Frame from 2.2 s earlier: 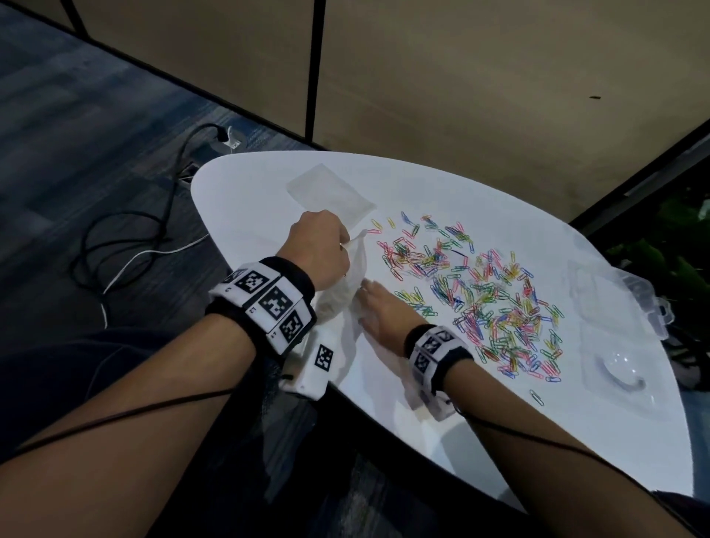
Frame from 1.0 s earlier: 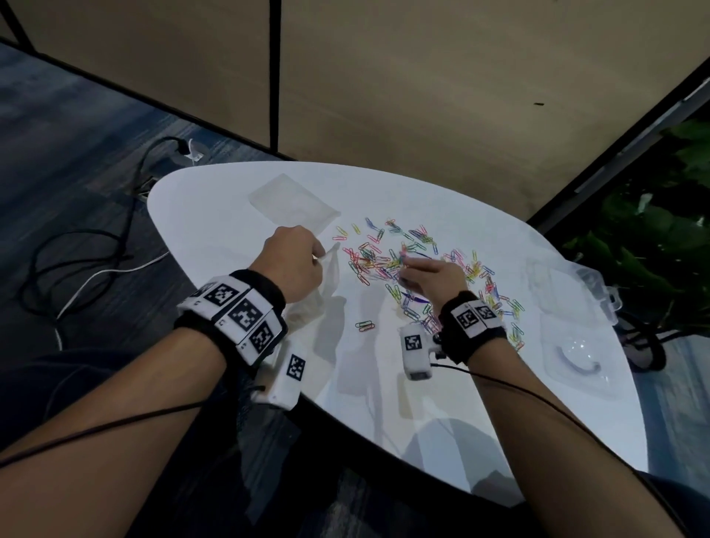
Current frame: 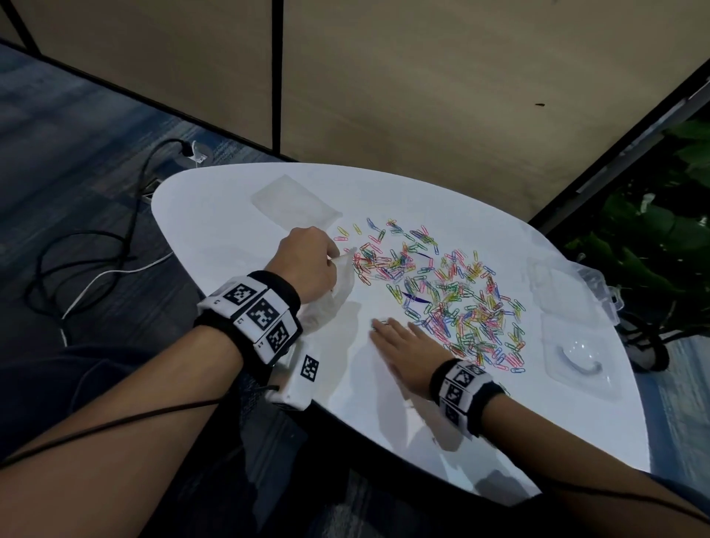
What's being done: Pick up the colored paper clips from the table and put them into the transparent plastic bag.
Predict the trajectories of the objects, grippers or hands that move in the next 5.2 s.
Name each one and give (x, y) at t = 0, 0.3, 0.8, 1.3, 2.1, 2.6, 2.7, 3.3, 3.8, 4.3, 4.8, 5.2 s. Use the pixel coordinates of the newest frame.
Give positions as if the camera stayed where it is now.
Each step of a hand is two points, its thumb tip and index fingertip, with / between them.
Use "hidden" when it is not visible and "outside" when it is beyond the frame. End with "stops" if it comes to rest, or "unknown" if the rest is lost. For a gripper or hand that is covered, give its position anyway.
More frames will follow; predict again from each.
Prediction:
transparent plastic bag: (334, 291) (352, 297) (383, 307) (399, 322) (396, 305) (405, 311) (412, 311) (428, 330) (427, 312) (405, 309) (415, 312) (415, 317)
bunch of colored paper clips: hidden hidden (445, 314) (414, 299) hidden hidden hidden hidden hidden hidden hidden hidden
left hand: (323, 257)/(337, 252) (342, 266)/(359, 269) (380, 274)/(391, 271) (403, 282)/(409, 280) (391, 269)/(395, 262) (402, 280)/(407, 286) (404, 282)/(406, 293) (435, 292)/(440, 287) (420, 281)/(427, 280) (395, 275)/(402, 270) (408, 281)/(416, 277) (414, 282)/(423, 280)
right hand: (393, 362)/(371, 326) (449, 357)/(417, 314) (446, 314)/(445, 313) (418, 291)/(410, 285) (456, 358)/(438, 325) (468, 323)/(466, 320) (472, 306)/(473, 301) (439, 303)/(432, 315) (474, 383)/(489, 342) (445, 329)/(442, 333) (458, 277)/(455, 276) (443, 284)/(431, 281)

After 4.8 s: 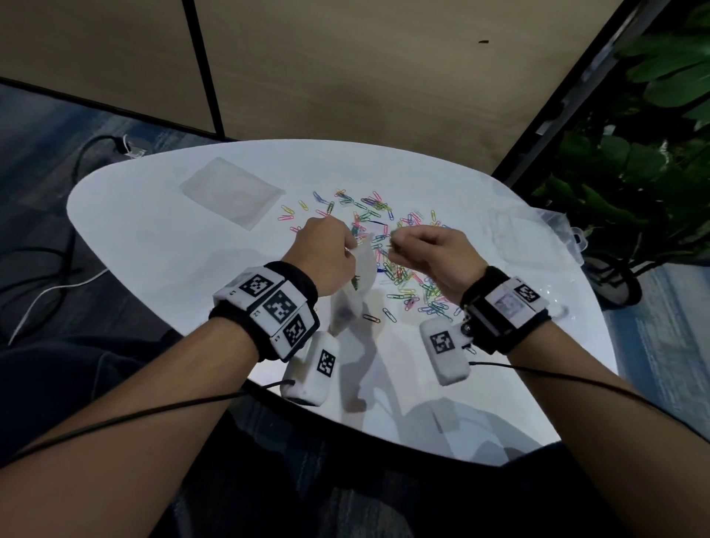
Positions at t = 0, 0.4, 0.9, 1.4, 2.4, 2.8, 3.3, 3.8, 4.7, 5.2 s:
transparent plastic bag: (356, 284) (356, 290) (350, 284) (352, 284) (361, 304) (370, 292) (364, 287) (351, 291) (360, 290) (361, 286)
bunch of colored paper clips: hidden hidden hidden hidden hidden hidden (432, 306) (434, 283) (423, 254) hidden
left hand: (342, 252)/(354, 247) (349, 252)/(361, 248) (340, 247)/(352, 244) (340, 249)/(353, 247) (361, 265)/(372, 278) (359, 257)/(372, 262) (351, 253)/(364, 246) (339, 257)/(354, 255) (350, 255)/(365, 263) (347, 252)/(360, 255)
right hand: (397, 240)/(394, 239) (382, 250)/(370, 248) (409, 327)/(391, 293) (442, 297)/(435, 298) (380, 275)/(368, 286) (470, 328)/(467, 312) (429, 323)/(442, 297) (442, 286)/(438, 297) (427, 261)/(420, 250) (445, 306)/(461, 283)

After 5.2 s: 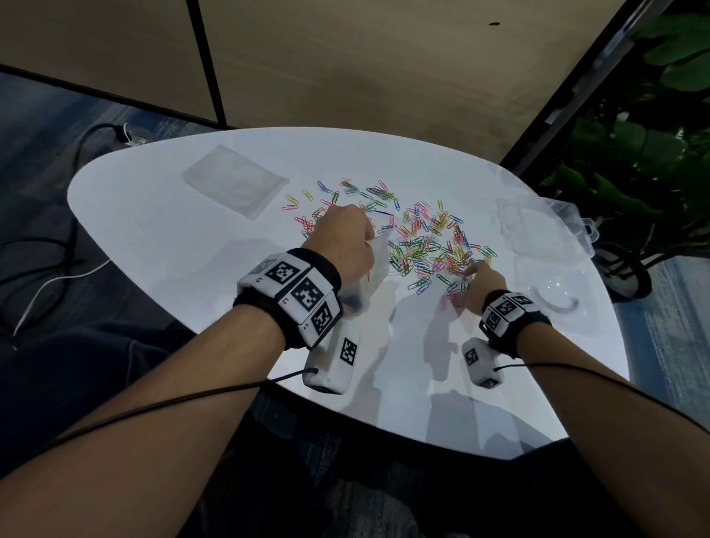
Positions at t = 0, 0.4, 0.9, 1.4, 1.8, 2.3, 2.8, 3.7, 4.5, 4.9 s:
transparent plastic bag: (368, 277) (368, 278) (373, 275) (367, 289) (367, 274) (362, 274) (356, 276) (361, 292) (354, 273) (356, 276)
bunch of colored paper clips: (459, 284) (441, 272) (430, 252) hidden hidden hidden hidden hidden hidden hidden
bunch of colored paper clips: hidden hidden hidden hidden hidden (446, 276) (429, 274) hidden hidden hidden
bunch of colored paper clips: hidden hidden hidden hidden hidden hidden hidden hidden (431, 285) (399, 264)
left hand: (355, 242)/(368, 245) (359, 240)/(368, 231) (370, 250)/(371, 257) (367, 249)/(372, 265) (354, 243)/(366, 256) (351, 245)/(355, 260) (344, 242)/(347, 263) (367, 247)/(370, 266) (334, 241)/(340, 256) (342, 242)/(348, 258)
right hand: (453, 298)/(470, 275) (451, 274)/(448, 273) (436, 245)/(433, 246) (389, 266)/(375, 255) (468, 300)/(476, 273) (435, 288)/(455, 263) (431, 272)/(436, 277) (380, 265)/(374, 269) (426, 306)/(435, 269) (414, 271)/(398, 257)

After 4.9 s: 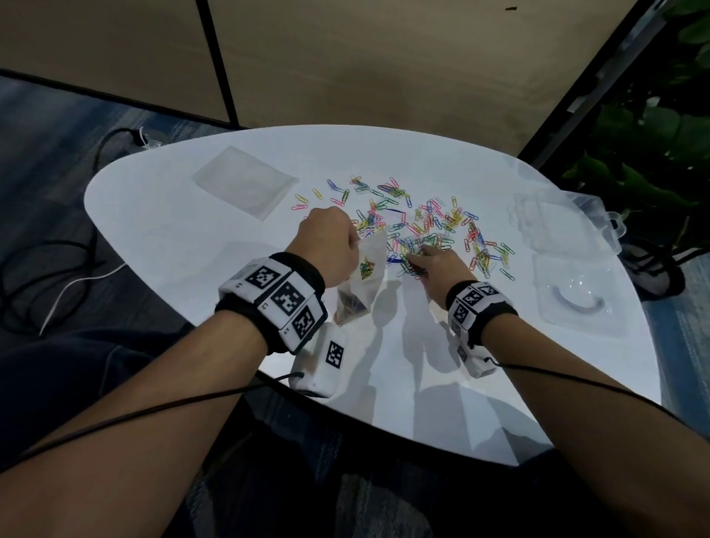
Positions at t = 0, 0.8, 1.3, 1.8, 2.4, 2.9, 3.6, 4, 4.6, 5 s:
transparent plastic bag: (364, 277) (382, 281) (371, 293) (363, 278) (369, 280) (371, 293) (365, 292) (362, 284) (365, 279) (371, 284)
bunch of colored paper clips: (410, 263) (410, 238) hidden hidden hidden hidden hidden hidden hidden hidden
bunch of colored paper clips: hidden hidden hidden (479, 262) (456, 237) hidden hidden hidden hidden hidden
bunch of colored paper clips: hidden hidden hidden hidden hidden hidden hidden (453, 263) (439, 264) (413, 235)
left hand: (349, 243)/(355, 259) (368, 243)/(371, 264) (364, 244)/(376, 263) (350, 238)/(357, 255) (355, 241)/(355, 259) (371, 245)/(376, 263) (365, 247)/(373, 267) (352, 244)/(357, 261) (357, 243)/(366, 253) (367, 244)/(375, 259)
right hand: (426, 270)/(409, 256) (419, 238)/(411, 236) (385, 263)/(372, 264) (476, 274)/(474, 246) (456, 241)/(457, 237) (388, 270)/(385, 262) (385, 269)/(369, 266) (448, 278)/(459, 243) (449, 262)/(444, 267) (423, 230)/(412, 230)

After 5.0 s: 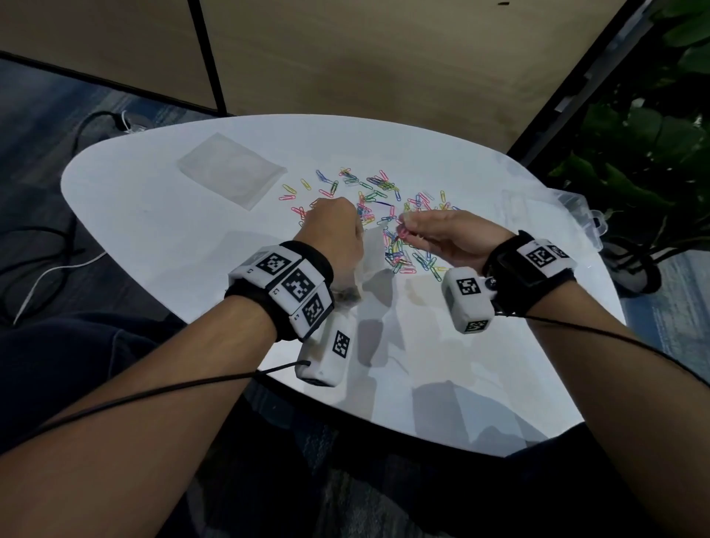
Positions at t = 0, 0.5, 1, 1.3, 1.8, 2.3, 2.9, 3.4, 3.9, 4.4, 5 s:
transparent plastic bag: (357, 275) (353, 283) (347, 265) (346, 264) (347, 267) (351, 285) (328, 263) (315, 269) (320, 267) (341, 271) (322, 279)
bunch of colored paper clips: hidden hidden (453, 223) (429, 224) (430, 220) hidden hidden hidden hidden hidden hidden
bunch of colored paper clips: hidden hidden hidden hidden hidden hidden (423, 263) (397, 248) (410, 256) (361, 222) (341, 258)
left hand: (354, 235)/(362, 250) (359, 237)/(365, 252) (329, 231)/(339, 250) (338, 225)/(348, 238) (339, 228)/(347, 249) (355, 237)/(363, 258) (308, 223)/(313, 236) (300, 225)/(307, 241) (311, 226)/(319, 238) (331, 234)/(337, 253) (322, 230)/(328, 247)
right hand: (410, 223)/(400, 222) (369, 240)/(366, 255) (451, 224)/(462, 207) (440, 231)/(434, 231) (439, 213)/(435, 215) (377, 263)/(356, 266) (421, 297)/(434, 272) (395, 255)/(403, 235) (411, 253)/(411, 257) (366, 225)/(358, 224) (350, 250)/(331, 249)

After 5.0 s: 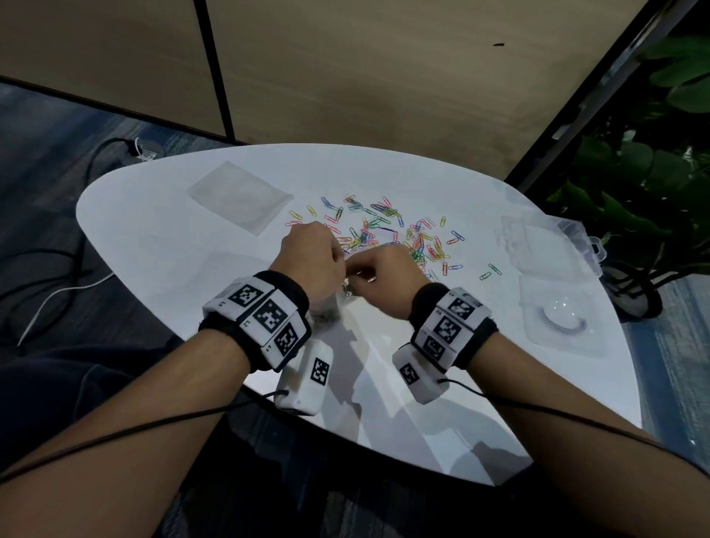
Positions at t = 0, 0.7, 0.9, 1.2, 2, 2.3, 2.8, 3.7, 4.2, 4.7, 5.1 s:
transparent plastic bag: (331, 307) (305, 289) (300, 291) (306, 294) (334, 302) (334, 307) (327, 292) (340, 290) (337, 304) (327, 294) (320, 297)
bunch of colored paper clips: hidden (393, 273) (388, 261) (385, 269) (356, 281) hidden hidden hidden hidden hidden hidden
bunch of colored paper clips: hidden hidden hidden hidden hidden hidden (435, 259) (393, 246) hidden hidden hidden
left hand: (330, 259)/(337, 276) (294, 249)/(300, 261) (289, 254)/(296, 267) (299, 256)/(310, 266) (333, 261)/(341, 277) (344, 259)/(351, 273) (317, 252)/(326, 263) (330, 253)/(328, 271) (339, 258)/(352, 274) (318, 254)/(327, 272) (309, 256)/(319, 273)
right hand: (357, 278)/(338, 276) (386, 290)/(400, 268) (381, 276)/(392, 250) (397, 266)/(392, 267) (360, 276)/(356, 274) (354, 288)/(334, 278) (430, 266)/(442, 242) (402, 240)/(393, 242) (356, 275)/(348, 284) (467, 266)/(477, 255) (407, 276)/(406, 254)

